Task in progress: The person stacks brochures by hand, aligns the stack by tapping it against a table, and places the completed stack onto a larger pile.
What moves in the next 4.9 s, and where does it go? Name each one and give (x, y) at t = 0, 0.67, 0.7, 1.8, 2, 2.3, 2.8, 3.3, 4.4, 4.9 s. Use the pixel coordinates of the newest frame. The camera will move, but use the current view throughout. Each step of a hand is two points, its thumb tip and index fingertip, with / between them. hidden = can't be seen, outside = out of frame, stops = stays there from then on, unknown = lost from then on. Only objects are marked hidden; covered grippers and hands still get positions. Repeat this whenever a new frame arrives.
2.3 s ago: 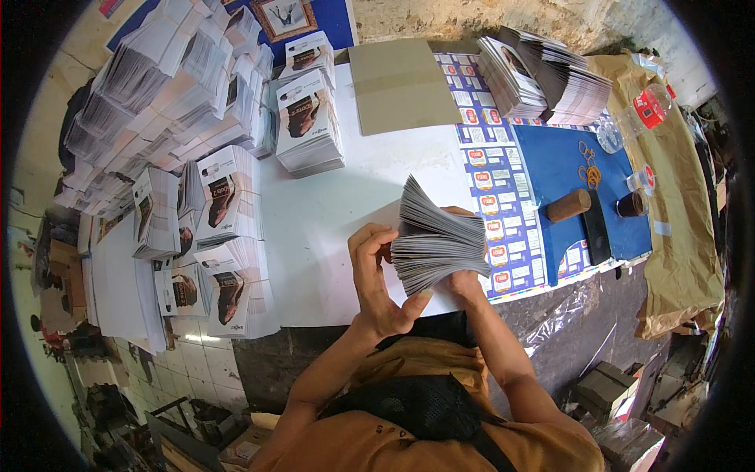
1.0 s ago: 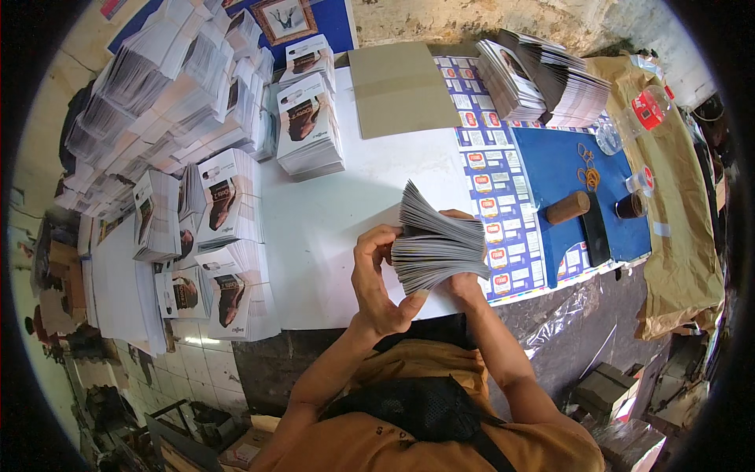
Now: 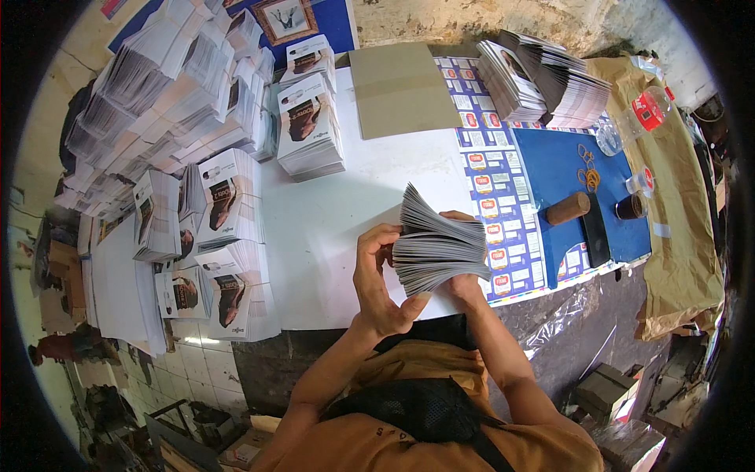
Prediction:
stack of brochures: (439, 245) (436, 248) (437, 247) (461, 207) (429, 220) (368, 245) (331, 271) (335, 257) (310, 218) (310, 218)
stack of white portrait brochures: hidden hidden hidden hidden hidden (462, 199) (459, 198) (458, 200) (443, 177) (453, 196)
left hand: (425, 293)/(390, 228) (427, 284)/(395, 221) (427, 281)/(395, 221) (470, 180)/(458, 173) (428, 192)/(415, 172) (364, 250)/(357, 218) (340, 271)/(328, 266) (326, 274)/(316, 252) (340, 191)/(287, 153) (430, 210)/(426, 197)
right hand: (438, 242)/(447, 217) (438, 247)/(448, 218) (436, 247)/(447, 217) (505, 199)/(471, 188) (472, 192)/(450, 186) (470, 218)/(478, 198) (468, 219)/(477, 198) (471, 219)/(477, 200) (451, 192)/(474, 173) (509, 114)/(526, 103)

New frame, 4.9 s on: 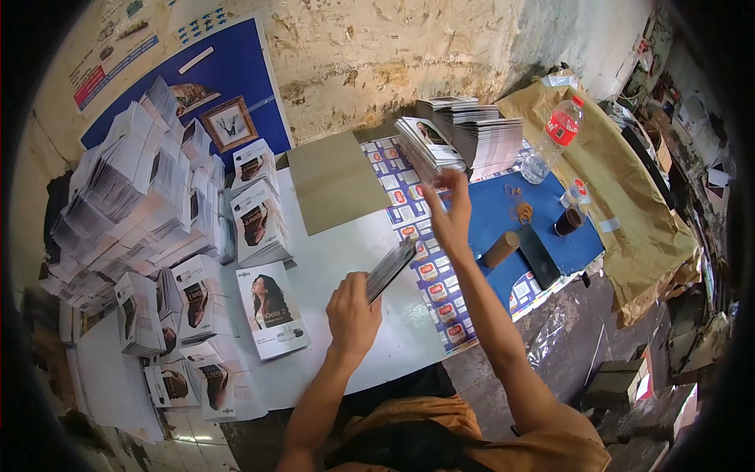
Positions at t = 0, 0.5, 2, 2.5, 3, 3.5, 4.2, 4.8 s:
stack of white portrait brochures: (389, 270) (393, 286) (386, 308) (395, 320) (397, 310) (399, 296) (402, 303) (369, 284)
left hand: (373, 286)/(366, 277) (386, 293)/(363, 287) (387, 347)/(338, 278) (391, 359)/(351, 283) (385, 342)/(362, 292) (388, 323)/(363, 283) (409, 357)/(356, 297) (369, 279)/(354, 274)
right hand: (424, 186)/(439, 171) (425, 157)/(441, 142) (414, 339)/(414, 267) (418, 345)/(414, 285) (408, 335)/(407, 304) (411, 329)/(409, 300) (402, 321)/(408, 297) (400, 186)/(423, 165)

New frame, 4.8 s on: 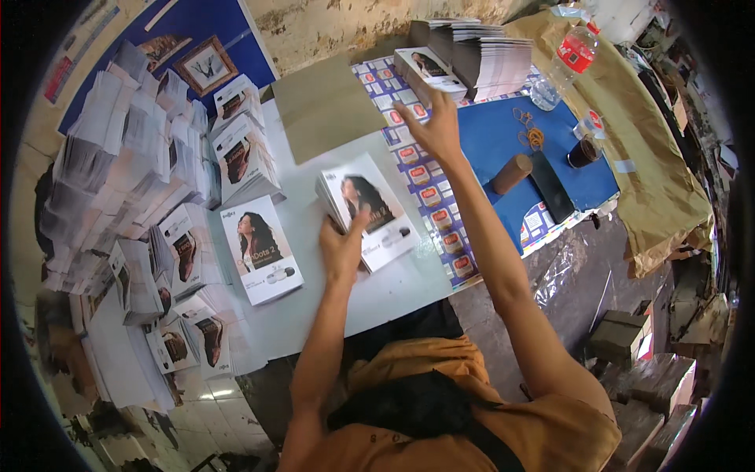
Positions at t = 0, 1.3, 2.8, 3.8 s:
stack of white portrait brochures: (368, 212) (386, 230) (388, 217) (380, 251)
thin batch of folded brochures: (431, 72) (397, 131) (386, 203) hidden
left hand: (367, 206)/(353, 203) (379, 207)/(352, 207) (387, 217)/(364, 192) (386, 298)/(332, 199)
right hand: (398, 105)/(424, 83) (457, 179)/(441, 129) (419, 227)/(444, 161) (406, 268)/(408, 217)

